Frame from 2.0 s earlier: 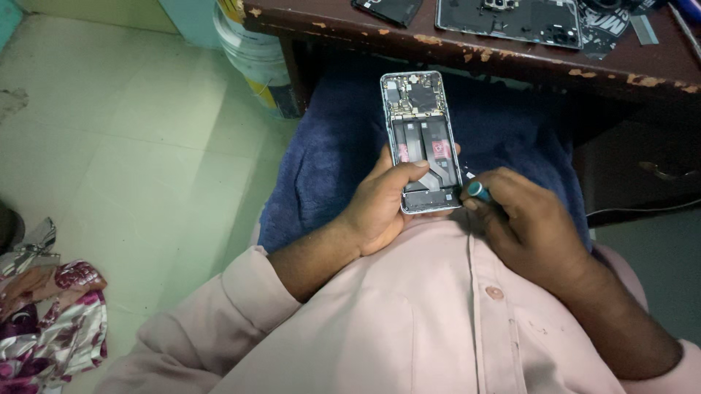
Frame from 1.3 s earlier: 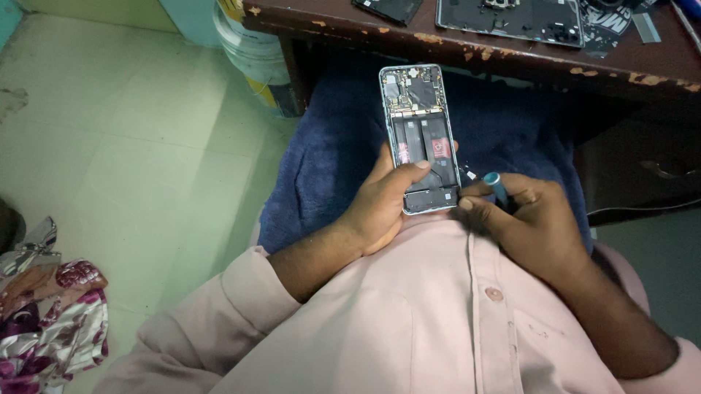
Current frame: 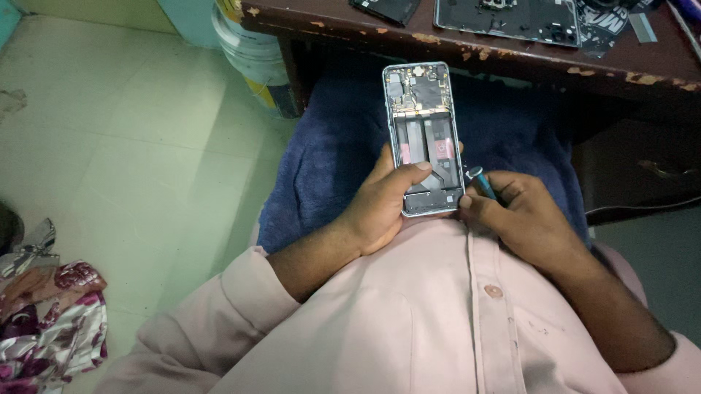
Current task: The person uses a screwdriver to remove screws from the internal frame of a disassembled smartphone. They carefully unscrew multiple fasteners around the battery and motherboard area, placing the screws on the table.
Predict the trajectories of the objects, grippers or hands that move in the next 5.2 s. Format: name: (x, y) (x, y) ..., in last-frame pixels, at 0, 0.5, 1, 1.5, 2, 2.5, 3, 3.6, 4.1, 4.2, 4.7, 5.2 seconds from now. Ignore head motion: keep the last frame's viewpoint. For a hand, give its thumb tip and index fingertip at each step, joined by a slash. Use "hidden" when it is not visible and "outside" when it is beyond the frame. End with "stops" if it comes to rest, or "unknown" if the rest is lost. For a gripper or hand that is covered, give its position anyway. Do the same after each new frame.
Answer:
opened smartphone with exposed internals: (424, 139) (428, 140) (427, 146) (433, 149) (448, 152) (457, 150) (428, 133) (459, 210) (390, 256) (390, 256) (378, 252) (374, 252)
teal precision screwdriver: (485, 187) (482, 188) (481, 189) (482, 192) (478, 204) (479, 206) (483, 187) (591, 143) (526, 215) (539, 203) (597, 225) (525, 228)
left hand: (424, 168)/(429, 134) (439, 185)/(433, 136) (453, 209)/(447, 164) (454, 208)/(421, 147) (457, 224)/(426, 142) (461, 225)/(435, 142) (444, 192)/(420, 138) (360, 112)/(449, 167) (468, 216)/(470, 210) (469, 218)/(476, 210) (431, 201)/(456, 213) (427, 202)/(453, 204)
right hand: (465, 203)/(463, 211) (465, 203)/(456, 210) (467, 205)/(456, 208) (465, 212)/(456, 214) (467, 230)/(468, 236) (472, 229)/(452, 222) (470, 207)/(458, 193) (547, 156)/(521, 152) (486, 232)/(470, 216) (522, 210)/(496, 206) (627, 223)/(609, 220) (544, 235)/(591, 234)

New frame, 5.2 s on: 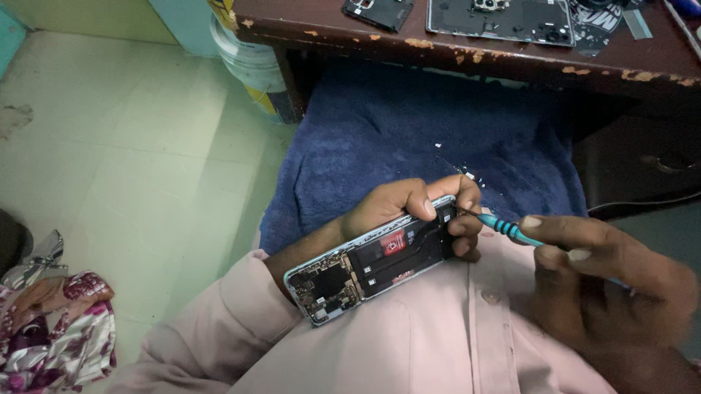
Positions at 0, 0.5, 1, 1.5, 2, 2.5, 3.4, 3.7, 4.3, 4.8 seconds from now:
opened smartphone with exposed internals: (372, 260) (371, 261) (375, 259) (372, 259) (370, 259) (369, 260) (383, 281) (386, 284) stops
teal precision screwdriver: (524, 234) (505, 231) (525, 228) (515, 225) (515, 219) (508, 223) (506, 235) (511, 239) (499, 232) (507, 238)
left hand: (424, 209)/(451, 210) (421, 208)/(449, 207) (425, 203)/(452, 201) (422, 212)/(451, 196) (423, 209)/(446, 199) (419, 214)/(445, 196) (440, 234)/(446, 214) (440, 238)/(453, 216) (451, 243)/(461, 217) (449, 236)/(455, 212)
right hand: (544, 241)/(590, 240) (523, 259)/(542, 253) (557, 233)/(559, 208) (536, 237)/(547, 213) (557, 221)/(545, 192) (532, 230)/(532, 210) (505, 250)/(519, 242) (508, 260)/(526, 230) (516, 245)/(514, 219) (508, 256)/(516, 231)

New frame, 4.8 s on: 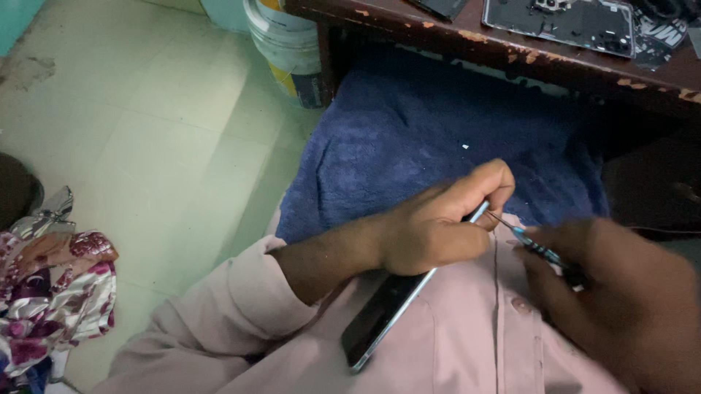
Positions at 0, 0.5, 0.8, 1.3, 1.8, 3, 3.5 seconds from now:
teal precision screwdriver: (537, 247) (535, 237) (522, 236) (524, 234) (521, 228) (533, 241) (521, 233)
right hand: (537, 265)/(547, 241) (547, 261)/(545, 234) (526, 261)/(534, 249) (527, 259)/(532, 218) (527, 260)/(539, 242) (520, 263)/(533, 220) (535, 245)/(524, 228)

